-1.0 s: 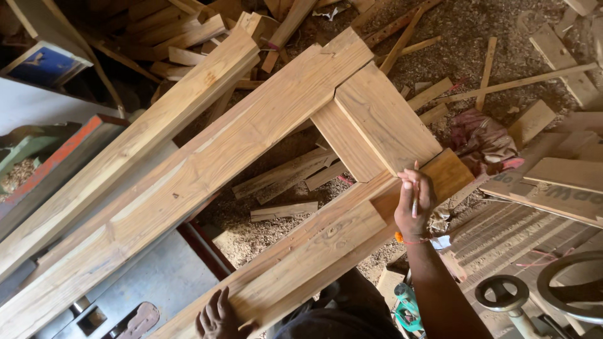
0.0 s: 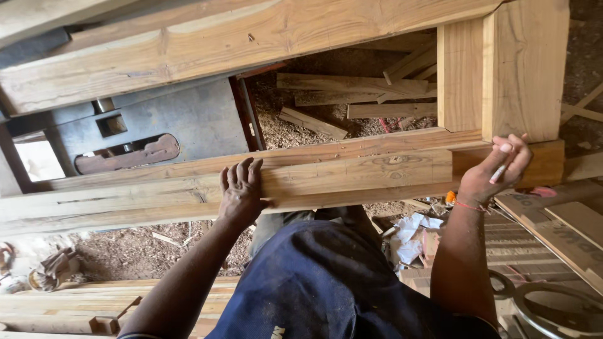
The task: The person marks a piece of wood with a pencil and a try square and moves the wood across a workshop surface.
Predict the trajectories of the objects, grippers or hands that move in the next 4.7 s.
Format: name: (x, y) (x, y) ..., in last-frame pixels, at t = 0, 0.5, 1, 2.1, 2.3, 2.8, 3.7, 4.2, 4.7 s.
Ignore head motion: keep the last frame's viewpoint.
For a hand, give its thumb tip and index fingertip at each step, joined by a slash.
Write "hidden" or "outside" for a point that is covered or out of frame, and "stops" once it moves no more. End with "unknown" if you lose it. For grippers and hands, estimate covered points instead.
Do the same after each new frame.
white pencil: (500, 170) (500, 173) (503, 166) (515, 169) (518, 165) (511, 151) (309, 201) (294, 206) (285, 219)
long narrow wooden strip: (212, 188) (212, 193) (215, 191) (215, 191) (206, 196) (196, 206) (186, 218) (176, 217) (168, 222)
left hand: (276, 208)/(258, 157) (273, 211)/(258, 160) (272, 210)/(259, 159) (275, 207)/(259, 159) (273, 210)/(255, 164) (256, 194)/(252, 173) (252, 220)/(221, 175) (234, 215)/(209, 184) (218, 239)/(199, 195)
right hand: (511, 144)/(511, 139) (499, 149)/(507, 142) (502, 151)/(511, 138) (514, 146)/(515, 135) (516, 143)/(517, 132) (498, 126)/(493, 116) (298, 200)/(296, 184) (284, 211)/(282, 190) (271, 232)/(274, 200)

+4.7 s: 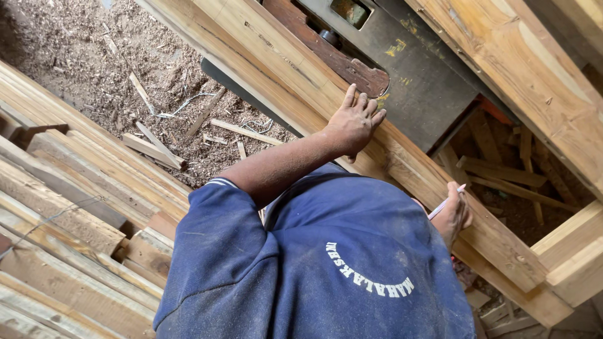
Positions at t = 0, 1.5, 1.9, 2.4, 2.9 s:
white pencil: (446, 202) (451, 195) (461, 213) (469, 197) (469, 271)
long narrow wooden strip: (325, 99) (412, 140) (417, 141) (422, 136) (434, 141)
left hand: (349, 158)/(382, 109) (372, 131)/(405, 106) (370, 125)/(406, 100) (370, 121)/(407, 90) (409, 159)/(461, 116)
right hand: (409, 198)/(451, 181) (424, 193)/(468, 181) (437, 206)/(479, 202) (447, 193)/(486, 188) (475, 258)/(494, 267)

